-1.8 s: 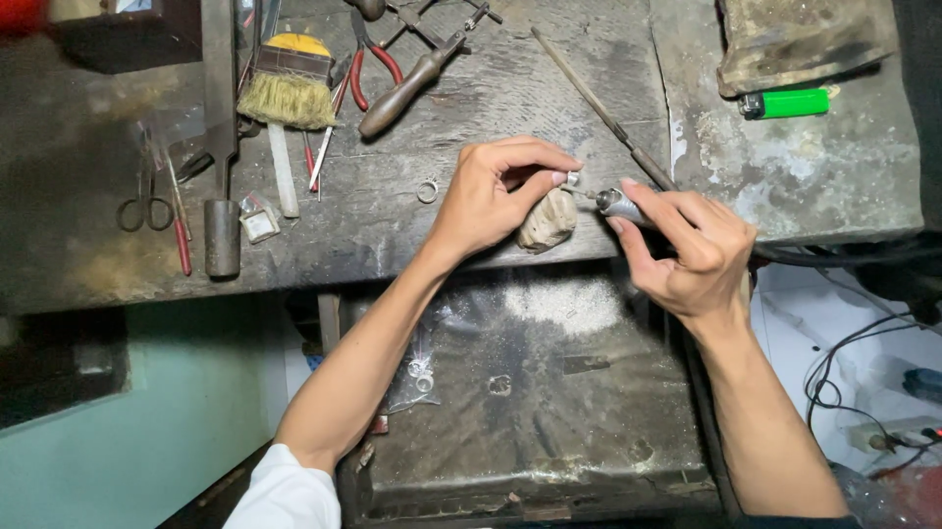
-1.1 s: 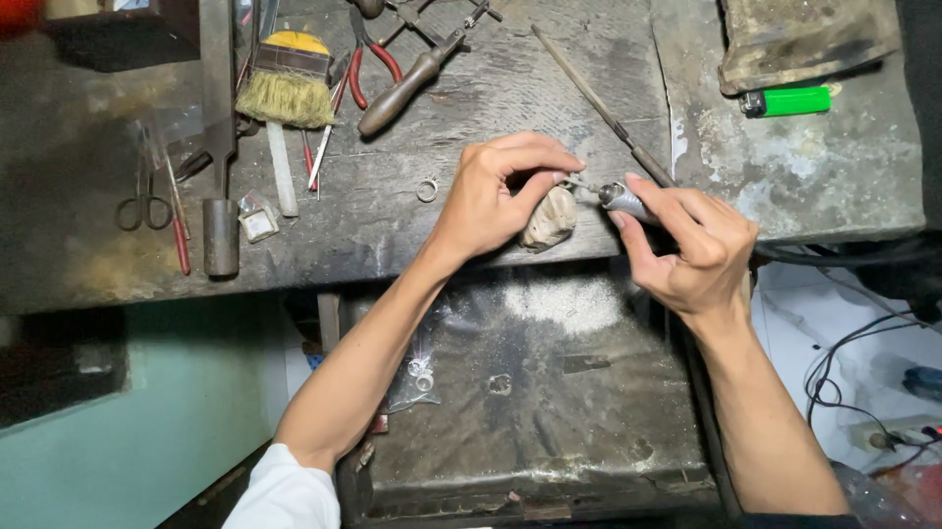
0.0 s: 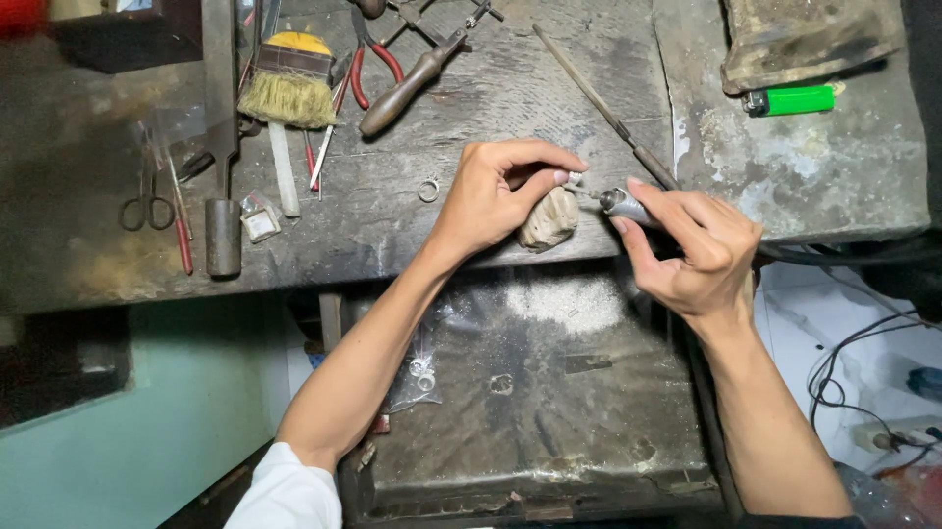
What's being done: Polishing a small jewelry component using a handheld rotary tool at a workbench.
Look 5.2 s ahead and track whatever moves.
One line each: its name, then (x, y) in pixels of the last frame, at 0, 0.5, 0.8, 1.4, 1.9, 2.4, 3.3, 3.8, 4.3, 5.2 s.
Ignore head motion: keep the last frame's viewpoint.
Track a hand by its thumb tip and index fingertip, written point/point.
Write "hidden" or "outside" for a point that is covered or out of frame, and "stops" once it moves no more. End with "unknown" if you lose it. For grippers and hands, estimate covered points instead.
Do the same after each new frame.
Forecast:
small silver ring: (575, 178) (573, 176) (571, 175) (571, 176) (572, 177) (573, 176) (573, 176) (573, 177) (573, 178) (560, 166)

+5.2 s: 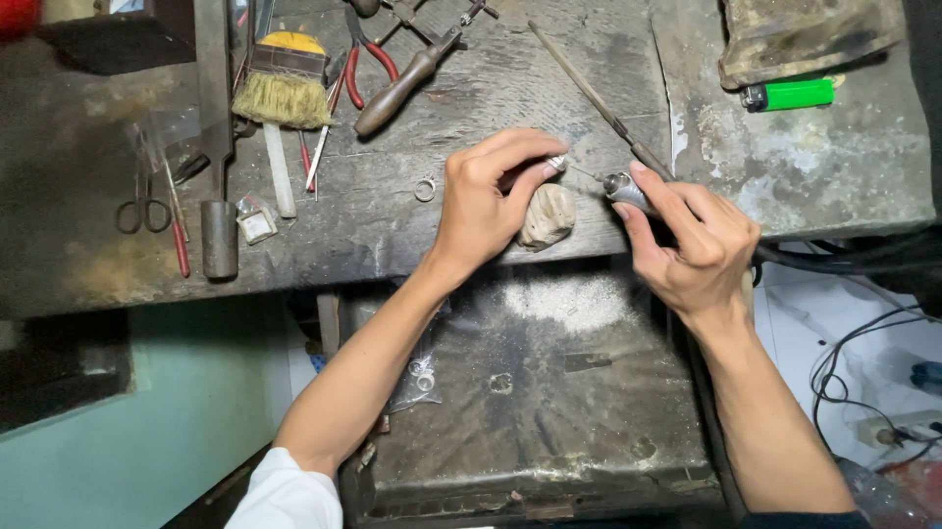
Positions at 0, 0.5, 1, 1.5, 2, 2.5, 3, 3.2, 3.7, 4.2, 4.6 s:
left hand: (557, 162)/(566, 150) (560, 170)/(565, 156) (559, 171)/(573, 162) (560, 173)/(572, 170) (558, 172)/(570, 171) (560, 171)/(571, 174) (560, 171)/(571, 175) (561, 171)/(571, 172) (560, 171)/(573, 170) (551, 168)/(574, 162) (550, 170)/(576, 162)

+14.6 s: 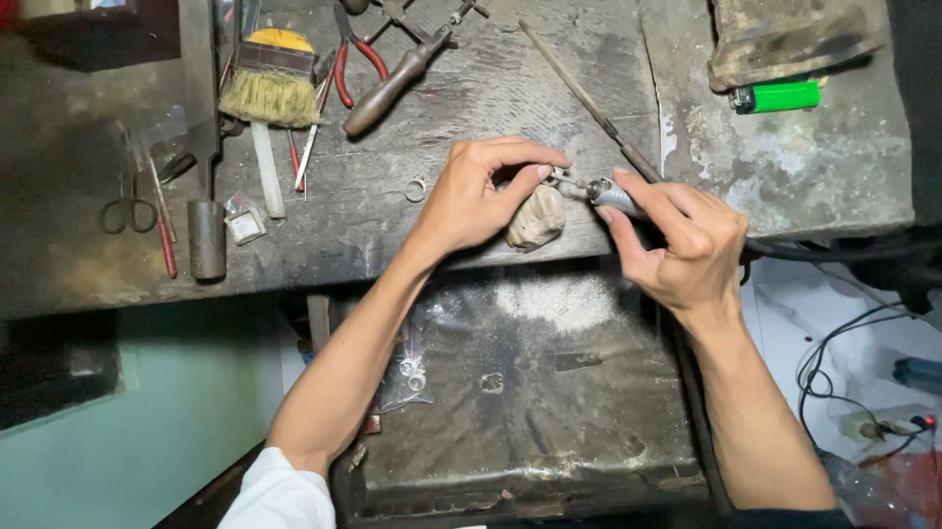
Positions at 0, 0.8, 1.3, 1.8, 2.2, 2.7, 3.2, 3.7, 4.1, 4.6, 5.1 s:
left hand: (545, 170)/(568, 163) (543, 169)/(565, 163) (547, 170)/(570, 163) (548, 168)/(569, 158) (546, 169)/(567, 158) (546, 172)/(562, 157) (549, 170)/(565, 159) (548, 171)/(562, 161) (548, 171)/(562, 161) (545, 167)/(550, 136) (551, 175)/(539, 144)
right hand: (607, 202)/(617, 177) (606, 203)/(617, 178) (608, 201)/(619, 173) (612, 201)/(621, 174) (606, 207)/(614, 180) (602, 207)/(613, 182) (602, 205)/(614, 179) (603, 206)/(615, 177) (604, 204)/(614, 176) (625, 200)/(639, 173) (620, 201)/(635, 173)

